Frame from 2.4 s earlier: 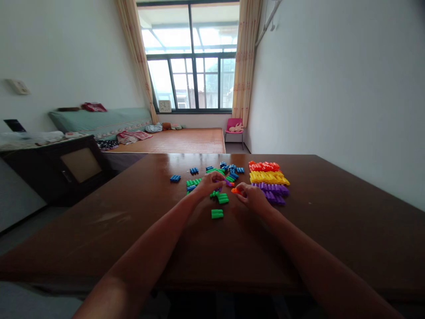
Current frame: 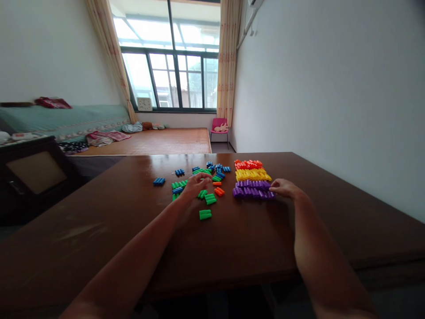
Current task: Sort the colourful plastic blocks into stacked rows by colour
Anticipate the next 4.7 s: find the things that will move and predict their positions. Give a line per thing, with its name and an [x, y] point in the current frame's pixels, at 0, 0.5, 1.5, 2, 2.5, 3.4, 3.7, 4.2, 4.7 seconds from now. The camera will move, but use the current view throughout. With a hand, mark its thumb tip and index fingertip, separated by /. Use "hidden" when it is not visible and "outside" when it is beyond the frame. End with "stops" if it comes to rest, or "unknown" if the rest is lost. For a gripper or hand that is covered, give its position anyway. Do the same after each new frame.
green plastic block: [216, 179] [216, 179] [216, 179] [216, 179] [216, 179] [216, 179] [215, 179] [244, 162] [281, 177]
left hand: [212, 179]/[211, 178] [183, 169]/[182, 169] [188, 199]/[193, 193] [187, 195]/[191, 191] [188, 191]/[189, 189] [186, 188]/[189, 188] stops
right hand: [270, 189]/[272, 190] [268, 178]/[270, 180] [281, 177]/[281, 178] [275, 178]/[271, 182] [282, 177]/[277, 182] [283, 177]/[279, 178] [213, 186]/[213, 183] [243, 164]/[246, 164] [281, 177]/[284, 175]

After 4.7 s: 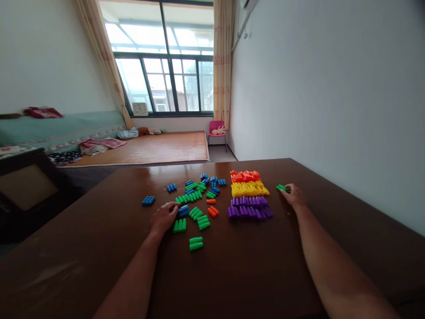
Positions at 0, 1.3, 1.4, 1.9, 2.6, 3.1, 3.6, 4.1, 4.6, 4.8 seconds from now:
green plastic block: [201, 187] [203, 187] [212, 181] [294, 191] [285, 184] [283, 184] stops
green plastic block: [195, 196] [195, 196] [195, 196] [195, 196] [195, 196] [195, 196] [192, 199] [194, 203] [232, 170] [288, 186]
right hand: [281, 190]/[285, 188] [205, 192]/[201, 185] [212, 184]/[211, 178] [297, 187]/[300, 191] [287, 183]/[288, 184] [277, 172]/[276, 169] [196, 199]/[196, 195] [193, 200]/[192, 198] [235, 170]/[236, 170] [284, 181]/[287, 184]

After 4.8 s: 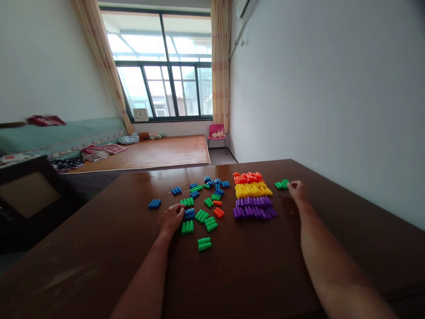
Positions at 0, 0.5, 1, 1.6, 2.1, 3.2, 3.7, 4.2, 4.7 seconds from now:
green plastic block: [289, 185] [282, 180] [286, 183] stops
green plastic block: [216, 197] [216, 197] [216, 197] [216, 197] [210, 198] hidden [277, 190] [277, 190] hidden
right hand: [285, 180]/[288, 183] [285, 180]/[286, 183] [289, 179]/[290, 181] [210, 203]/[203, 202] [211, 197]/[208, 196] unknown

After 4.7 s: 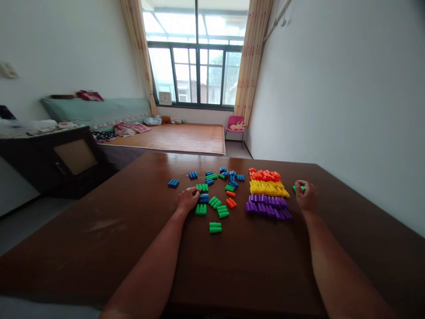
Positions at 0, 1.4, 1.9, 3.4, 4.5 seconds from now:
green plastic block: [230, 188] [298, 188] [308, 196] stops
green plastic block: [202, 187] [202, 187] [202, 187] hidden [313, 196]
right hand: [296, 183]/[296, 183] [302, 181]/[305, 183] [315, 196]/[314, 198] [214, 187]/[216, 183] [318, 197]/[316, 196]

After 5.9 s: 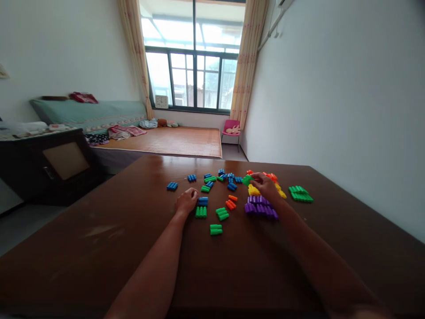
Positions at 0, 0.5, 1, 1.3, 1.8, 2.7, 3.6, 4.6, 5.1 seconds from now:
green plastic block: [247, 180] [304, 194] [302, 194] [301, 195] hidden hidden hidden hidden hidden
green plastic block: [206, 189] [206, 189] [206, 189] [206, 189] [206, 189] [207, 192] [308, 185] [303, 193] hidden
right hand: [250, 181]/[249, 178] [309, 191]/[309, 193] [302, 190]/[304, 192] [295, 194]/[299, 192] [285, 183]/[286, 179] [208, 194]/[205, 194] [309, 185]/[312, 187] [307, 194]/[309, 194] [258, 187]/[254, 185]

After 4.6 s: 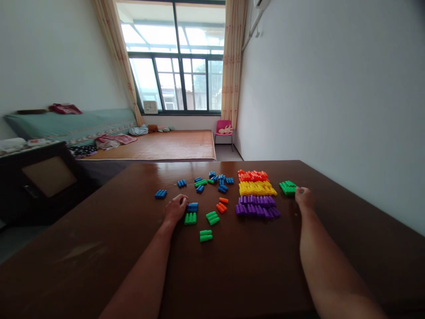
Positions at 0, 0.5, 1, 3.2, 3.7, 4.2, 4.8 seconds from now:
green plastic block: [212, 218] [212, 218] [212, 221] [301, 190] [299, 194] stops
green plastic block: [201, 183] [201, 183] [201, 183] [201, 183] [201, 183] [199, 185] [197, 196]
right hand: [298, 189]/[300, 189] [246, 188]/[243, 185] [214, 226]/[206, 222] [308, 190]/[305, 190] [252, 177]/[250, 174] [202, 188]/[197, 184] [204, 198]/[195, 195]

